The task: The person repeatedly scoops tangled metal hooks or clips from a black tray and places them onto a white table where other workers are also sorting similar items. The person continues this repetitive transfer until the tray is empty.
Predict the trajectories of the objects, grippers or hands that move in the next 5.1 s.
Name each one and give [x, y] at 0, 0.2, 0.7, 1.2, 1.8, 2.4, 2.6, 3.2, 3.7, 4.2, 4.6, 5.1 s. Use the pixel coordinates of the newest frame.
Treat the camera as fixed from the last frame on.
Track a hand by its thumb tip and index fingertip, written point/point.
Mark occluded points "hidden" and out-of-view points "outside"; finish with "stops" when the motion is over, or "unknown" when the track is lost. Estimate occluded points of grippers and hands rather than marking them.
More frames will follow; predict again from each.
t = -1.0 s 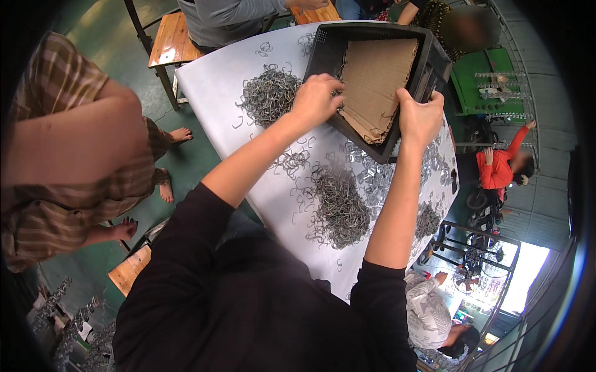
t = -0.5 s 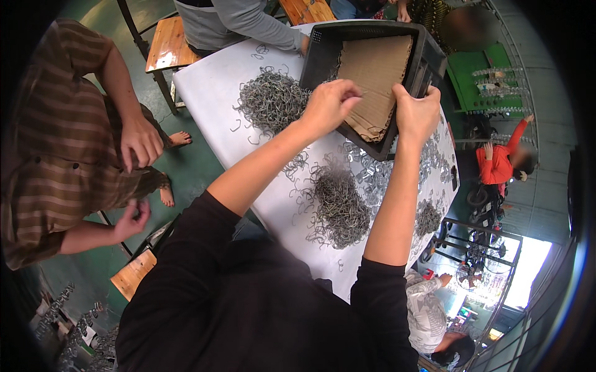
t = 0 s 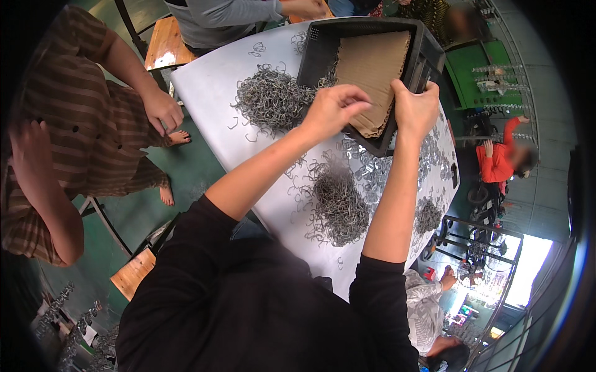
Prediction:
black plastic crate: [371, 80] [372, 81] [374, 82] [375, 91] [365, 84] [370, 71] [368, 69] [380, 87] [379, 89] [383, 89] [394, 93] [425, 155]
brown cardboard sheet: [371, 80] [371, 81] [365, 74] [342, 78] [310, 91] [363, 111] [358, 115] [362, 116] [360, 115] [364, 114] [376, 120] [435, 176]
left hand: [365, 110]/[366, 105] [357, 114]/[356, 105] [366, 131]/[364, 104] [337, 123]/[336, 99] [324, 153]/[316, 132] [349, 170]/[354, 126] [339, 178]/[345, 136] [340, 181]/[348, 142] [340, 178]/[348, 140] [341, 176]/[350, 140] [348, 179]/[362, 147] [414, 233]/[442, 193]
right hand: [396, 82]/[419, 85] [396, 83]/[419, 86] [390, 73]/[419, 87] [388, 91]/[411, 100] [366, 119]/[399, 122] [394, 107]/[422, 110] [387, 113]/[414, 116] [405, 123]/[424, 135] [403, 120]/[422, 132] [404, 122]/[426, 133] [422, 129]/[437, 141] [451, 210]/[450, 213]

